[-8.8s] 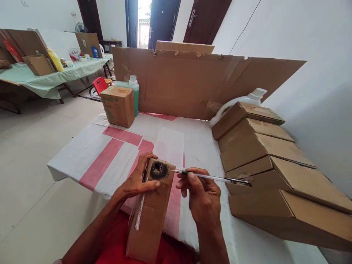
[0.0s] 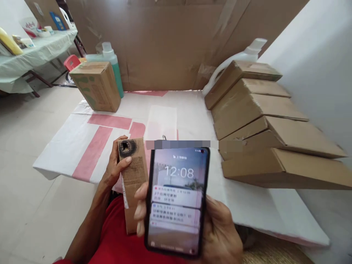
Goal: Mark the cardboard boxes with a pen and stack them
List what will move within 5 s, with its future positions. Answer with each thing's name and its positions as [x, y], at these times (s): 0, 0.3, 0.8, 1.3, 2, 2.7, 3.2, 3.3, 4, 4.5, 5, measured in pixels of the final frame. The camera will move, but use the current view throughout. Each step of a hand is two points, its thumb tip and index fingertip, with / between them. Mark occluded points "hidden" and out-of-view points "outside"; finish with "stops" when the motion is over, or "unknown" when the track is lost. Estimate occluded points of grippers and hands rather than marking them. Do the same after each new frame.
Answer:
black smartphone: [176, 202] [196, 168] [195, 165] [194, 168] [196, 170] stops
long narrow cardboard box: hidden [138, 189] [139, 189] [134, 184] [115, 186] [109, 123] [88, 95] [90, 95] [89, 97] stops
flat square cardboard box: [283, 169] [283, 169] [283, 169] [283, 169] [283, 169] [283, 169] [283, 169] [283, 169] [283, 169] [243, 158] [110, 147]
right hand: [205, 186]/[153, 187] [205, 164]/[187, 157] [201, 160]/[187, 158] [200, 164]/[199, 169] [138, 193]/[137, 161] [127, 121]/[120, 127] [102, 115]/[102, 115] [108, 123]/[107, 125] outside [253, 192]/[251, 175] [132, 175]/[128, 157]

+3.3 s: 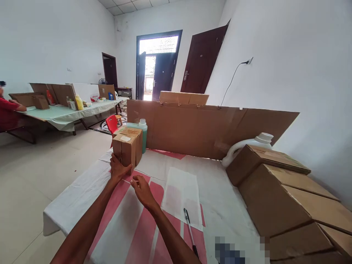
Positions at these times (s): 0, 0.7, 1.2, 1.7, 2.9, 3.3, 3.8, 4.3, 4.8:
flat square cardboard box: [308, 260] [308, 260] outside [131, 211] [154, 197] [152, 221] outside outside outside
left hand: [132, 165]/[114, 153] [222, 249]/[199, 205] outside/[243, 244] [113, 205]/[117, 196] [140, 200]/[138, 185] [140, 198]/[138, 194] [150, 251]/[144, 225] outside/[153, 231] outside/[155, 230]

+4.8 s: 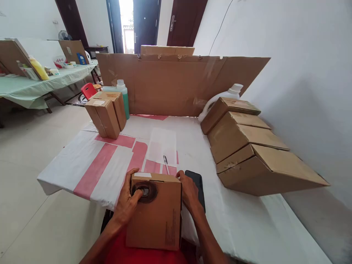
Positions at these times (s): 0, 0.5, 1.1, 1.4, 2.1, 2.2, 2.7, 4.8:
black and clear pen: [167, 166] [194, 169] [172, 195] [179, 184] [184, 164] [175, 161] stops
black smartphone: [197, 188] [197, 188] [197, 188] [197, 188] [197, 188] [197, 188] [193, 188] [172, 202]
flat square cardboard box: [155, 210] [158, 210] [156, 214] [156, 214] [156, 209] [156, 210] [154, 209] [145, 213]
left hand: [140, 188]/[138, 170] [144, 188]/[140, 170] [154, 205]/[143, 168] [153, 205]/[142, 168] [151, 197]/[138, 167] [151, 198]/[138, 167] [147, 198]/[135, 168] [151, 201]/[139, 169]
right hand: [175, 176]/[177, 179] [190, 168]/[190, 171] [152, 195]/[149, 194] [163, 189]/[160, 191] [176, 172]/[178, 174] [182, 177]/[187, 177] [190, 186]/[190, 186] [185, 191]/[164, 190]

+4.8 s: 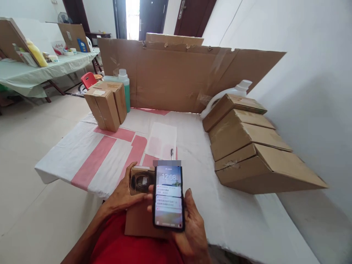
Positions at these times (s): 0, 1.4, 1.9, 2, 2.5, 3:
black smartphone: [169, 197] hidden hidden hidden [194, 190] [200, 190]
flat square cardboard box: [142, 205] hidden hidden hidden [149, 196] [149, 191]

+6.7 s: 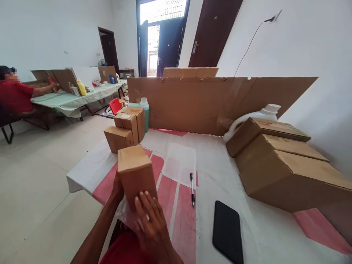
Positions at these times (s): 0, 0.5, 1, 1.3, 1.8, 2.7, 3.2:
cardboard box with torn corner: [137, 178] [153, 153] [163, 163] [166, 168] [164, 195] [165, 199] [166, 195]
right hand: [140, 217]/[136, 198] [167, 163]/[167, 153] [181, 169]/[181, 160] [192, 168]/[185, 162] [186, 197]/[185, 215] [200, 183]/[191, 181] [188, 190]/[194, 197]

